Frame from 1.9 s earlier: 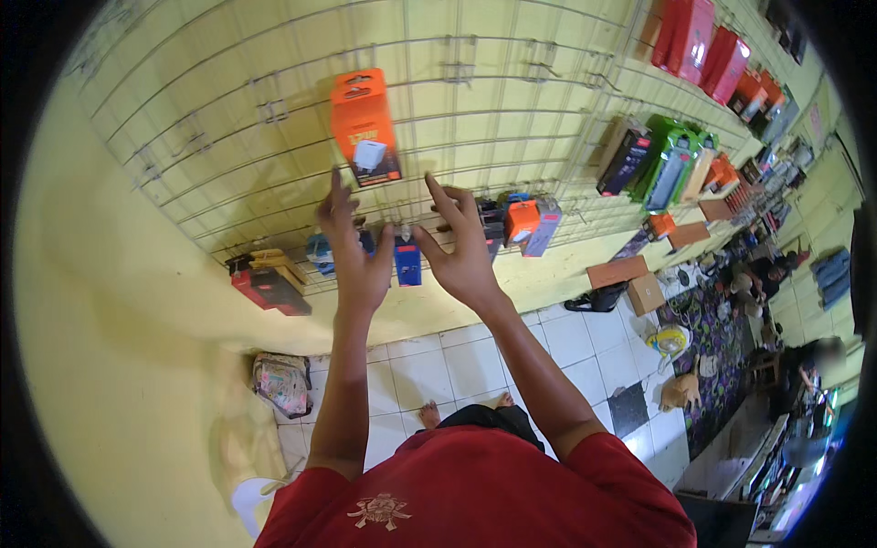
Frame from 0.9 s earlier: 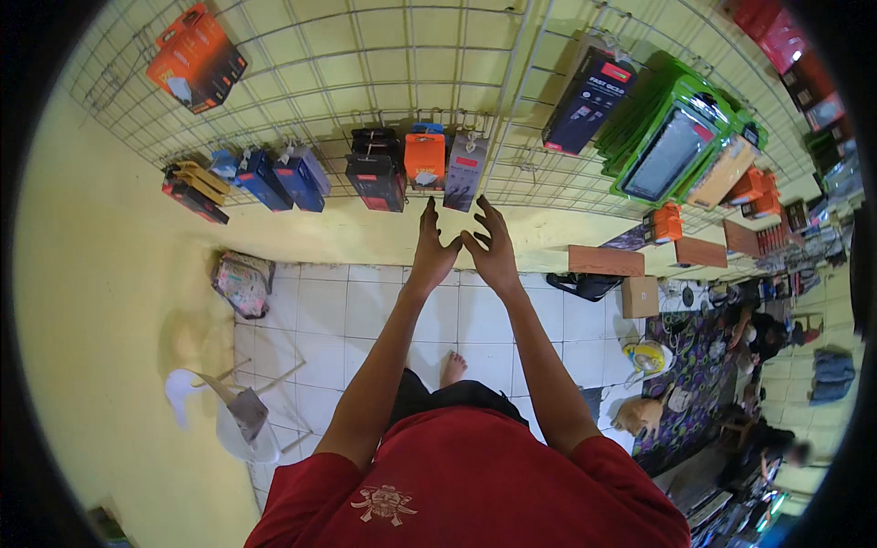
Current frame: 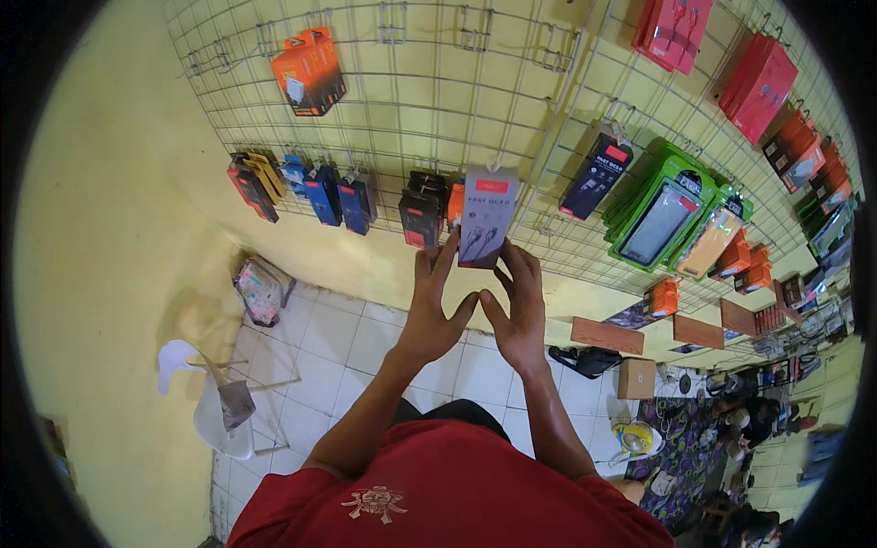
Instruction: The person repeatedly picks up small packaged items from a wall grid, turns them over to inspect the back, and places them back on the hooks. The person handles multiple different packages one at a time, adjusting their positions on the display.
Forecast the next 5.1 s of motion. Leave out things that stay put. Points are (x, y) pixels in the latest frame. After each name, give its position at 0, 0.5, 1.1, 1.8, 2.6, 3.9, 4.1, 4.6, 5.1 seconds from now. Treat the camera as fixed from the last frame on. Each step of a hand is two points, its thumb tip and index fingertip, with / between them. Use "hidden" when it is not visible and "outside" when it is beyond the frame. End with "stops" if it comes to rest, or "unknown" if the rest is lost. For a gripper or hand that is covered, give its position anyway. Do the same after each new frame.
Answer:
gray cable box: (486, 219) (378, 97) (396, 87) (385, 82) stops
gray cable box: hidden (497, 219) (497, 219) (497, 219) (504, 236) (390, 95) (395, 91) (388, 94) (388, 94)
left hand: (470, 298)/(454, 229) (388, 175)/(358, 114) (402, 159)/(387, 101) (477, 281)/(482, 231) (491, 271)/(481, 252) (394, 142)/(398, 129) (399, 133)/(402, 130) (399, 185)/(401, 182) (448, 273)/(449, 239)
right hand: (485, 296)/(506, 241) (385, 177)/(411, 124) (400, 148)/(427, 109) (509, 253)/(525, 238) (506, 249)/(516, 235) (413, 126)/(433, 112) (419, 122)/(431, 121) (446, 213)/(463, 202) (475, 294)/(489, 281)

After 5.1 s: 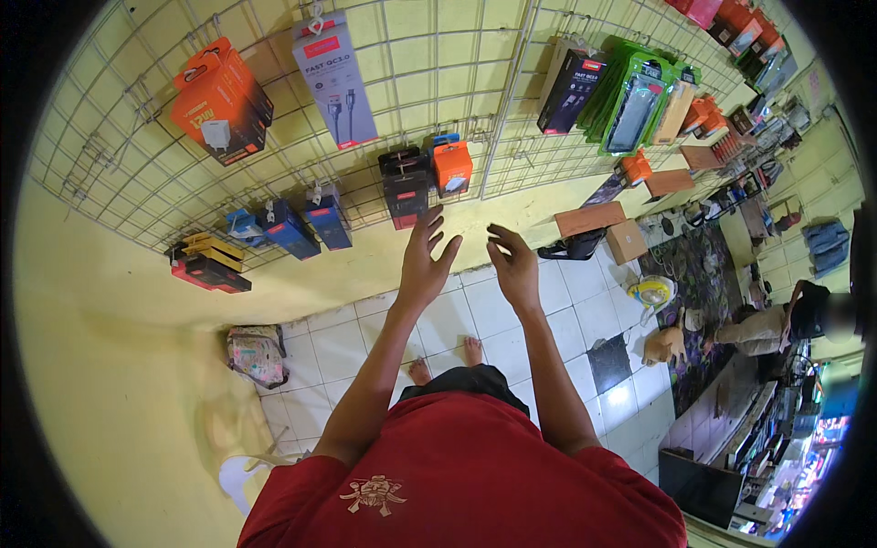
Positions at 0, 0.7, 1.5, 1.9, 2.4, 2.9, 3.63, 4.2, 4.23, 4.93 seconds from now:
orange charger box: (452, 167) (458, 173) (132, 248) (124, 219) (136, 193) (162, 136) stops
blue earphone box: (445, 140) (445, 140) (445, 140) (445, 140) (445, 140) (445, 140) (445, 140) (445, 140) (445, 140) (448, 167)
left hand: (460, 240)/(440, 208) (475, 234)/(443, 184) (190, 261)/(139, 225) (183, 231)/(136, 195) (188, 206)/(143, 172) (203, 153)/(168, 125) (301, 272)/(292, 245) (454, 249)/(439, 206) (458, 243)/(440, 202) (467, 231)/(438, 201)
right hand: (489, 246)/(493, 227) (472, 194)/(472, 175) (197, 247)/(181, 194) (185, 217)/(172, 168) (194, 190)/(186, 143) (209, 138)/(210, 99) (374, 265)/(385, 238) (478, 217)/(486, 198) (476, 211)/(484, 192) (461, 187)/(462, 175)

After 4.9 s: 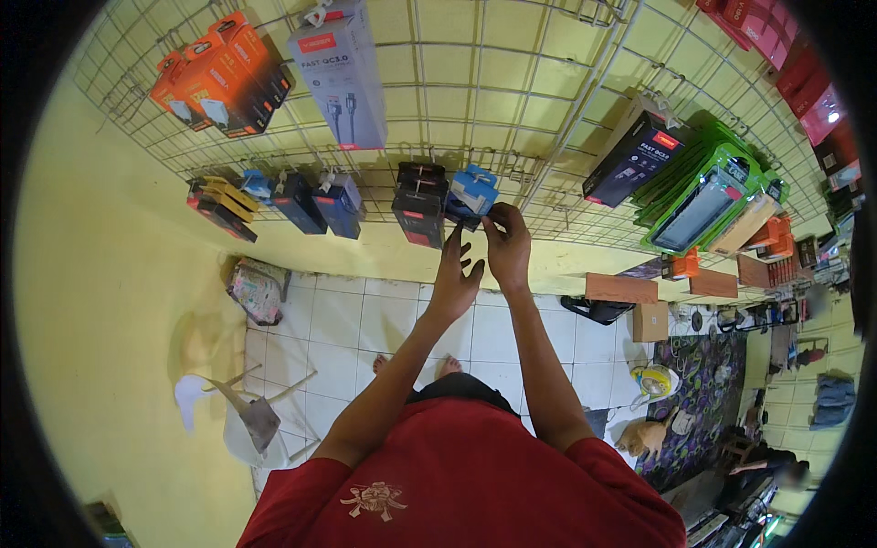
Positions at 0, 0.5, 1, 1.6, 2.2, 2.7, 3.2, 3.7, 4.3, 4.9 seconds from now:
blue earphone box: (471, 196) (476, 208) (474, 209) (381, 196) (120, 168) (152, 131) (148, 120) stops
black and red earphone box: (418, 215) (418, 215) (418, 215) (418, 215) (418, 215) (418, 215) (418, 215) (418, 215) (418, 215) (436, 306)
left hand: (477, 264)/(459, 223) (457, 293)/(440, 265) (460, 251)/(444, 218) (383, 253)/(372, 212) (150, 197)/(148, 173) (177, 154)/(180, 135) (180, 159)/(183, 148) (362, 298)/(359, 283) (432, 310)/(423, 305) (441, 318)/(436, 312)
right hand: (485, 218)/(492, 205) (493, 220)/(497, 208) (498, 222)/(500, 209) (430, 235)/(438, 193) (154, 178)/(157, 151) (180, 137)/(192, 116) (199, 154)/(206, 125) (401, 304)/(407, 286) (439, 313)/(446, 307) (443, 318)/(449, 309)

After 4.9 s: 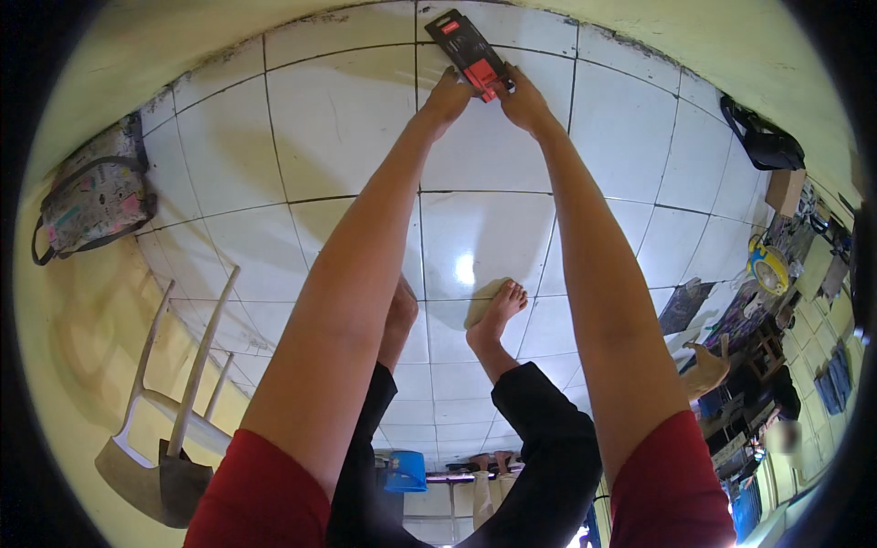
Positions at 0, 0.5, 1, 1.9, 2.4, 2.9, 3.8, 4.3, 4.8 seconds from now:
black and red earphone box: (470, 55) (481, 136) outside hidden hidden hidden hidden hidden hidden
left hand: (489, 88)/(467, 70) (485, 183)/(452, 160) outside unknown
right hand: (489, 85)/(502, 64) (493, 188)/(521, 165) outside unknown

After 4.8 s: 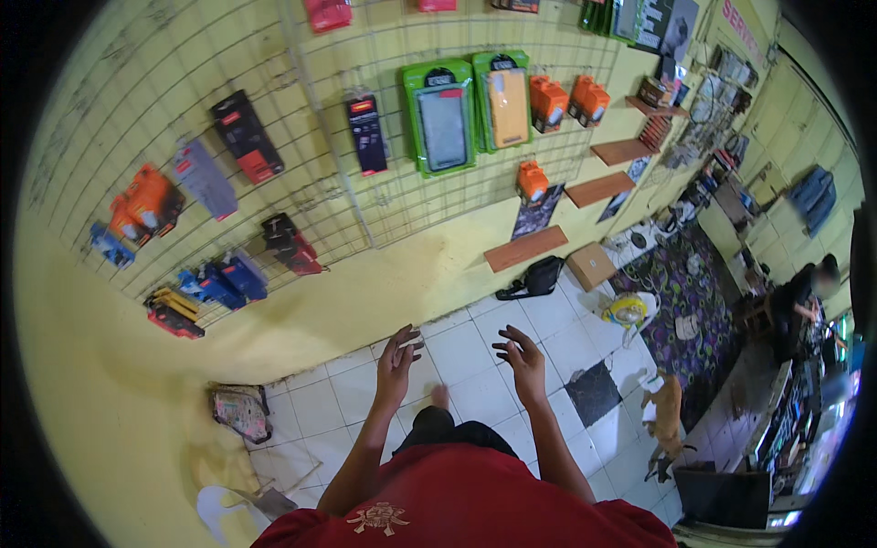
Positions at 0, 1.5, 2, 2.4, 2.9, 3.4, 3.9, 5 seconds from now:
orange charger box: (533, 182) (534, 191) (524, 214) (420, 260) (320, 237) (312, 229) (315, 219) (315, 219)
left hand: (411, 345)/(410, 326) (533, 224)/(515, 196) (526, 248)/(505, 215) (431, 297)/(397, 266) (335, 271)/(306, 250) (321, 255)/(303, 236) (330, 251)/(315, 240) (523, 231)/(504, 219)
right hand: (508, 343)/(508, 329) (535, 220)/(536, 197) (531, 246)/(529, 219) (438, 291)/(431, 251) (343, 269)/(336, 227) (333, 256)/(329, 217) (342, 257)/(345, 221) (543, 235)/(548, 216)

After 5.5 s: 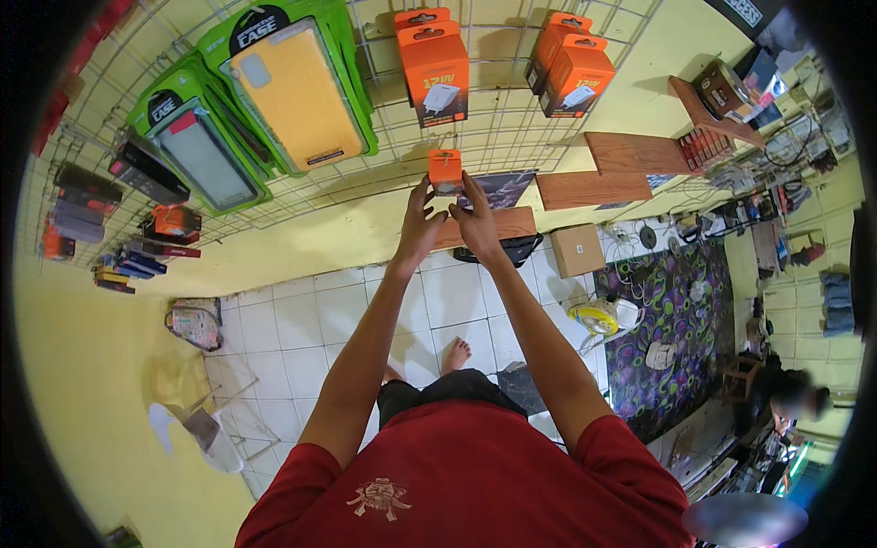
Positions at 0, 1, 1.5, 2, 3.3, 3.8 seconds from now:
orange charger box: (445, 173) (299, 284) (170, 272) (170, 235) stops
left hand: (445, 215)/(428, 175) (325, 322)/(295, 284) (205, 303)/(176, 270) (202, 270)/(175, 239) (366, 329)/(356, 287) (471, 306)/(466, 251)
right hand: (450, 208)/(465, 171) (332, 314)/(327, 267) (200, 297)/(186, 253) (195, 260)/(187, 219) (454, 336)/(476, 307) (532, 301)/(553, 264)

